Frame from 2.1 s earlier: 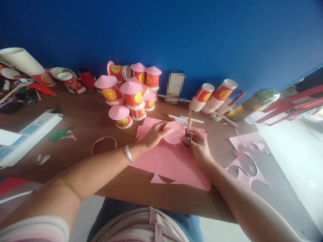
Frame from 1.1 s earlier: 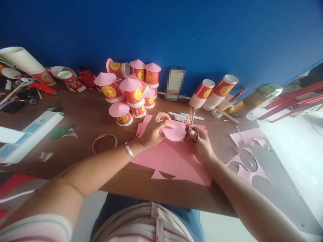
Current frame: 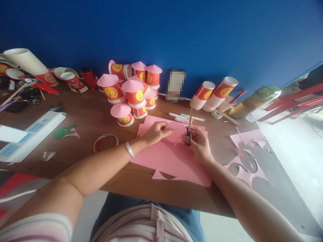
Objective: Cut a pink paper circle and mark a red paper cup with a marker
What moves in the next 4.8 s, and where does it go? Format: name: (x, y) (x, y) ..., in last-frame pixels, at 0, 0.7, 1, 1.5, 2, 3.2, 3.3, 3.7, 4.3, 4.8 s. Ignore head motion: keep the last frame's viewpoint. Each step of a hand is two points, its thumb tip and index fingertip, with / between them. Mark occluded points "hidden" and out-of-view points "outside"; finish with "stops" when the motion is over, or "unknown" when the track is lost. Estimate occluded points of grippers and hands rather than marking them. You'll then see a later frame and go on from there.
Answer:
pink paper circle: (175, 132) (169, 121) (170, 122) (170, 122) (170, 122) (169, 122) (169, 122) (169, 122) (168, 120) (171, 124)
black-handled scissors: (189, 130) (187, 137) (186, 139) (185, 139) (185, 139) (185, 139) (185, 139) (185, 139) (188, 134) (188, 135)
left hand: (177, 131)/(171, 133) (168, 119)/(161, 127) (170, 121)/(166, 126) (169, 121)/(166, 126) (169, 121)/(164, 127) (170, 120)/(166, 126) (170, 120)/(166, 125) (170, 120)/(167, 125) (168, 120)/(165, 122) (170, 127)/(167, 120)
right hand: (181, 135)/(185, 129) (185, 142)/(183, 136) (184, 143)/(181, 136) (185, 143)/(180, 136) (185, 142)/(180, 135) (185, 142)/(179, 135) (185, 142)/(179, 135) (185, 142)/(179, 135) (193, 137)/(188, 133) (199, 137)/(187, 132)

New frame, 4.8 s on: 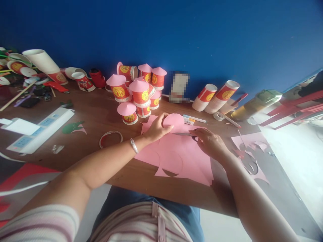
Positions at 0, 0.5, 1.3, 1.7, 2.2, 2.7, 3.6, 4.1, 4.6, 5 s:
pink paper circle: (174, 123) (176, 125) (177, 137) (178, 139) (174, 132) (176, 139) (171, 136) (171, 136) (181, 130) (179, 130)
left hand: (174, 126)/(171, 119) (178, 129)/(176, 122) (182, 134)/(173, 136) (182, 135)/(174, 137) (177, 124)/(173, 128) (180, 130)/(172, 134) (176, 128)/(167, 133) (179, 129)/(164, 131) unknown
right hand: (200, 138)/(189, 133) (183, 134)/(184, 135) (181, 134)/(185, 139) (182, 136)/(185, 134) (183, 133)/(182, 133) (179, 138)/(182, 140) (177, 142)/(184, 149) (188, 135)/(187, 134) (184, 134)/(186, 140) (183, 135)/(183, 142)

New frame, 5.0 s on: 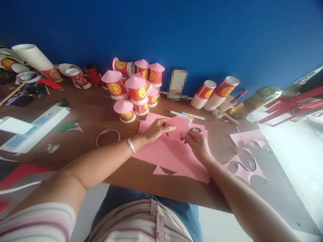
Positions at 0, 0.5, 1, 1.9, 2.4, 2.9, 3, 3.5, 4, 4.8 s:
pink paper circle: (177, 128) (171, 122) (169, 119) (170, 125) (170, 125) (170, 125) (169, 125) (171, 121) (168, 133) (167, 134)
black-handled scissors: (194, 130) (191, 134) (194, 133) (190, 138) (189, 138) (189, 138) (190, 138) (197, 135) (196, 134) (184, 135)
left hand: (177, 128)/(174, 130) (173, 121)/(171, 124) (171, 119)/(169, 122) (172, 125)/(174, 126) (172, 125)/(174, 125) (173, 125)/(175, 124) (173, 125)/(174, 124) (172, 121)/(171, 122) (167, 133)/(165, 125) (166, 120)/(167, 120)
right hand: (181, 133)/(182, 139) (199, 135)/(192, 131) (196, 139)/(189, 133) (191, 142)/(183, 137) (190, 142)/(183, 138) (190, 142)/(185, 137) (192, 142)/(186, 138) (200, 138)/(192, 134) (200, 138)/(194, 132) (186, 119)/(184, 120)

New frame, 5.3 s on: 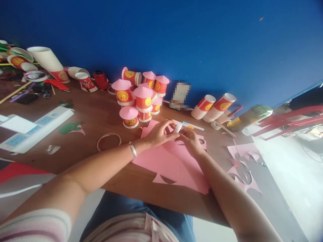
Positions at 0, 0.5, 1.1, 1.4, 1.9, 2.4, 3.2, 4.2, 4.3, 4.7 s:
white glue stick: (178, 128) (175, 130) (182, 131) (185, 130) (185, 129) (182, 130) (179, 129) (178, 131) stops
left hand: (179, 133)/(177, 126) (178, 132)/(176, 131) (178, 134)/(176, 130) (179, 132)/(176, 132) (174, 130)/(174, 127) (171, 126)/(172, 124) (177, 131)/(175, 127) (175, 132)/(175, 129) stops
right hand: (175, 133)/(174, 132) (173, 136)/(172, 135) (183, 129)/(182, 131) (185, 127)/(183, 131) (188, 125)/(186, 127) (182, 132)/(181, 127) (182, 130)/(180, 126) (185, 127)/(181, 136) (184, 129)/(180, 131) (183, 129)/(184, 140)

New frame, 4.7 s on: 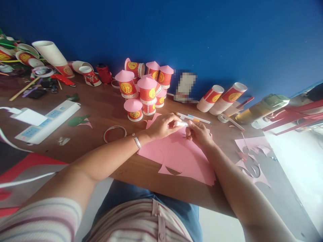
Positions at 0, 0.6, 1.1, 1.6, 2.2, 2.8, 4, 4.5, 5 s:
white glue stick: (182, 124) (183, 125) (182, 124) (185, 121) (184, 126) (178, 127) (179, 126) (181, 125) (194, 120)
left hand: (180, 126)/(179, 123) (181, 128)/(180, 126) (180, 126)/(179, 125) (182, 123)/(178, 119) (170, 126)/(171, 125) (174, 133)/(170, 129) (172, 130)/(169, 129) (175, 131)/(169, 129) (171, 130)/(169, 129)
right hand: (188, 121)/(189, 132) (188, 121)/(189, 134) (189, 119)/(185, 129) (190, 121)/(187, 120) (179, 126)/(180, 130) (177, 129)/(176, 131) (177, 127)/(177, 130) (179, 127)/(179, 129) (193, 117)/(193, 121)

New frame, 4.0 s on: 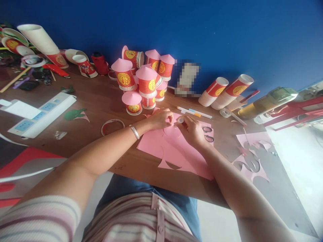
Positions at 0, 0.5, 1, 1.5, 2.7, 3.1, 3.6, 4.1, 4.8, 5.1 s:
white glue stick: (180, 120) (181, 120) (196, 114) (187, 119) (185, 118) (189, 111) (181, 116) (180, 112) (185, 109) (191, 107)
left hand: (172, 124)/(170, 123) (175, 126)/(169, 124) (172, 125)/(169, 123) (170, 123)/(171, 126) (170, 123)/(170, 125) (170, 120)/(171, 121) (185, 119)/(182, 114) (183, 115)/(179, 114) (188, 110)/(179, 111) (193, 107)/(183, 108)
right hand: (177, 122)/(178, 125) (179, 122)/(180, 124) (195, 111)/(195, 116) (193, 112)/(191, 117) (182, 118)/(184, 121) (197, 110)/(194, 113) (189, 113)/(184, 119) (188, 115)/(186, 116) (192, 112)/(189, 115) (199, 110)/(195, 110)

